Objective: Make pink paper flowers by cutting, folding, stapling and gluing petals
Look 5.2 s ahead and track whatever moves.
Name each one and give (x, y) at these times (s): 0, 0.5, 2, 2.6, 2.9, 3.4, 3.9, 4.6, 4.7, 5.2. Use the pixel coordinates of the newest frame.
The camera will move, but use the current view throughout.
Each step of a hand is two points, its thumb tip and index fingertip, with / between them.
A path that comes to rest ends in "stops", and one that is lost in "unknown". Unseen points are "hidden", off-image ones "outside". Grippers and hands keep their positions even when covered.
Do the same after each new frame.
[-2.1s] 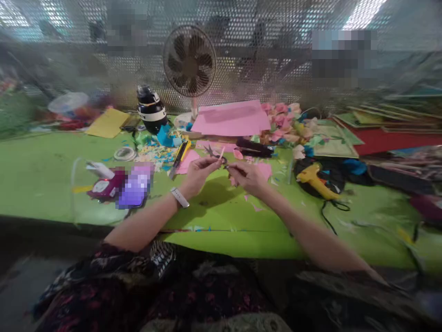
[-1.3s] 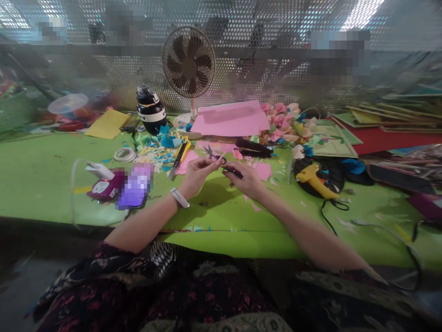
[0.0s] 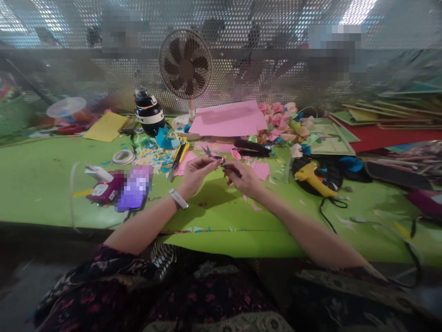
pink paper flower: (218, 160) (219, 160) (218, 160) (214, 159) (212, 159) (210, 158) (208, 159) (220, 168) (220, 169) (217, 165)
blue pen: (233, 170) (231, 173) (233, 169) (233, 169) (234, 170) (233, 172) (227, 191) (227, 197) stops
left hand: (219, 163)/(216, 164) (220, 163)/(215, 165) (220, 164)/(216, 163) (216, 159)/(215, 158) (214, 158)/(213, 157) (212, 155)/(210, 156) (210, 154)/(209, 157) (222, 168)/(223, 170) (223, 168)/(224, 170) (220, 164)/(221, 165)
right hand: (223, 171)/(221, 168) (220, 175)/(219, 169) (224, 169)/(222, 170) (224, 169)/(224, 170) (223, 170)/(225, 171) (224, 171)/(225, 174) (220, 184)/(223, 186) (224, 172)/(219, 167) (224, 172)/(220, 168) (226, 169)/(221, 170)

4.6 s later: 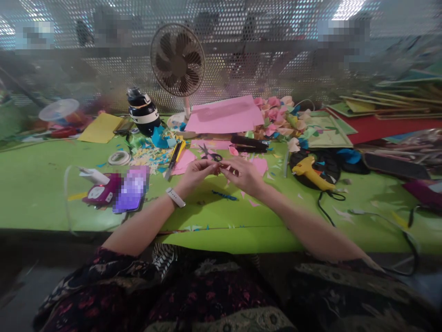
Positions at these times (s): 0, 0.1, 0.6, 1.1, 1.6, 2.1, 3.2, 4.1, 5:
pink paper flower: (216, 166) (216, 167) (214, 163) (210, 162) (209, 162) (210, 162) (214, 156) (215, 160) (212, 157)
left hand: (219, 166)/(220, 167) (219, 166)/(220, 167) (216, 161)/(217, 163) (214, 165)/(215, 157) (214, 164)/(214, 159) (213, 164)/(214, 160) stops
right hand: (220, 170)/(216, 165) (221, 170)/(217, 166) (223, 167)/(218, 167) (226, 168)/(223, 169) (225, 169)/(223, 172) (236, 157)/(233, 157) (228, 160)/(226, 155) (249, 147)/(245, 147) (259, 143)/(260, 136)

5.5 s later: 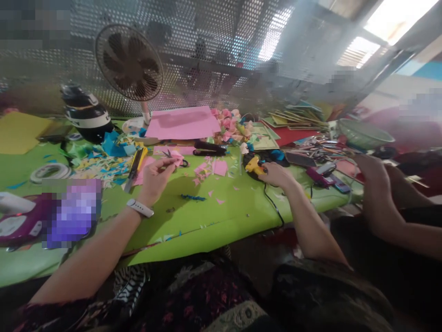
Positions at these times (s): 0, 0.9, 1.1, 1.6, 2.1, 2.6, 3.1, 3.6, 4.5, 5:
pink paper flower: (177, 160) (181, 158) (181, 162) (186, 167) (191, 167) (189, 170) (185, 164) (174, 158) stops
yellow hot glue gun: (255, 167) (270, 147) (239, 146) (198, 152) (203, 153) (206, 153) (202, 155) (195, 166) stops
left hand: (178, 165)/(178, 160) (182, 164)/(171, 159) (181, 163)/(174, 161) (188, 167)/(181, 165) (189, 166)/(183, 165) (189, 169)/(183, 172) (187, 168)/(177, 166) (178, 161)/(169, 160) stops
right hand: (260, 176)/(262, 170) (260, 157)/(262, 153) (234, 162)/(233, 159) (190, 167)/(196, 159) (192, 169)/(199, 164) (194, 169)/(199, 166) (192, 167)/(198, 164) (188, 176)/(196, 177) (188, 174)/(198, 178) (188, 175)/(193, 177)

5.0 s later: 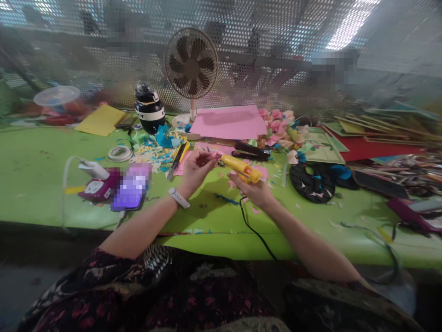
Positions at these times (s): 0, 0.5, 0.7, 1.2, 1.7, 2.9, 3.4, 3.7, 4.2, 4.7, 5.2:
pink paper flower: (215, 158) (216, 158) (216, 158) (213, 157) (211, 155) (210, 153) (205, 146) (201, 144) (205, 146) (208, 152) (220, 159)
yellow hot glue gun: (240, 169) (240, 169) (240, 169) (239, 171) (281, 170) (310, 186) stops
left hand: (219, 160)/(212, 158) (219, 159)/(212, 158) (219, 159)/(212, 158) (217, 158)/(210, 156) (216, 157)/(209, 157) (211, 155)/(207, 155) (203, 146)/(199, 148) (198, 142)/(196, 146) (203, 145)/(197, 145) (209, 157)/(208, 155) (219, 165)/(220, 166)
right hand: (228, 176)/(231, 178) (228, 175)/(230, 177) (227, 176)/(232, 178) (228, 178)/(228, 176) (269, 180)/(282, 177) (256, 175)/(252, 178) (258, 172)/(255, 174) (257, 165)/(254, 167) (227, 172)/(223, 174) (225, 172)/(223, 175) (227, 164)/(227, 167)

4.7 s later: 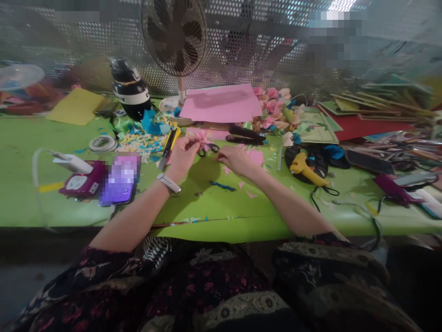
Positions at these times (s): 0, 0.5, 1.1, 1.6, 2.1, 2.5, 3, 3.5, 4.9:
pink paper flower: (200, 137) (213, 145) (216, 146) (212, 144) (211, 142) (211, 142) (212, 142) (213, 143) (217, 146)
left hand: (201, 143)/(201, 141) (213, 151)/(214, 152) (215, 153)/(216, 151) (213, 151)/(214, 150) (212, 150)/(212, 149) (212, 150)/(213, 148) (211, 150)/(212, 148) (212, 151)/(213, 151) (214, 154)/(219, 153)
right hand: (220, 159)/(217, 161) (222, 150)/(221, 152) (220, 155)/(215, 154) (215, 155)/(211, 152) (214, 156)/(210, 152) (214, 157)/(210, 152) (214, 156)/(209, 152) (226, 140)/(230, 155) (218, 153)/(216, 154)

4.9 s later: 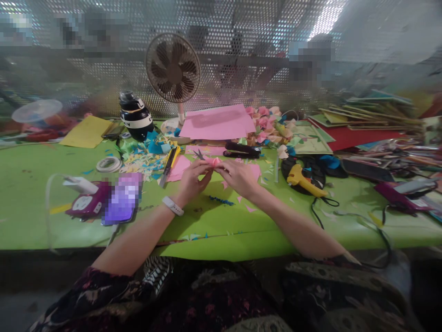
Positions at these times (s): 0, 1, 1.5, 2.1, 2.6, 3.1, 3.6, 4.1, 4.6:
left hand: (211, 171)/(216, 169) (203, 162)/(206, 163) (213, 170)/(205, 159) (215, 170)/(210, 169) (214, 169)/(210, 169) (217, 171)/(212, 171) stops

